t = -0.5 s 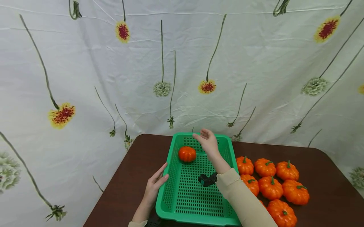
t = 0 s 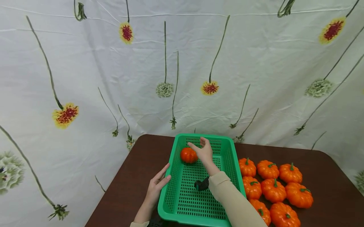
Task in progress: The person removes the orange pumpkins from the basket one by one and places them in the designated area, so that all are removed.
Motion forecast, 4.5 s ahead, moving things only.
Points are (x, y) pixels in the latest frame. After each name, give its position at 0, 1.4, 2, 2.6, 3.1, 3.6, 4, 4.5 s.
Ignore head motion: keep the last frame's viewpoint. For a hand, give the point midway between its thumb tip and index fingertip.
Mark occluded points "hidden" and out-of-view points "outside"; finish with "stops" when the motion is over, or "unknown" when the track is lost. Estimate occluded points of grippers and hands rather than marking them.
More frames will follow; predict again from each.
small orange pumpkin: (189, 155) (190, 152) (196, 139) (219, 133) (257, 138) (300, 165) (315, 188) (322, 209)
right hand: (188, 139) (184, 151) (191, 138) (213, 130) (253, 137) (296, 163) (312, 188) (317, 201)

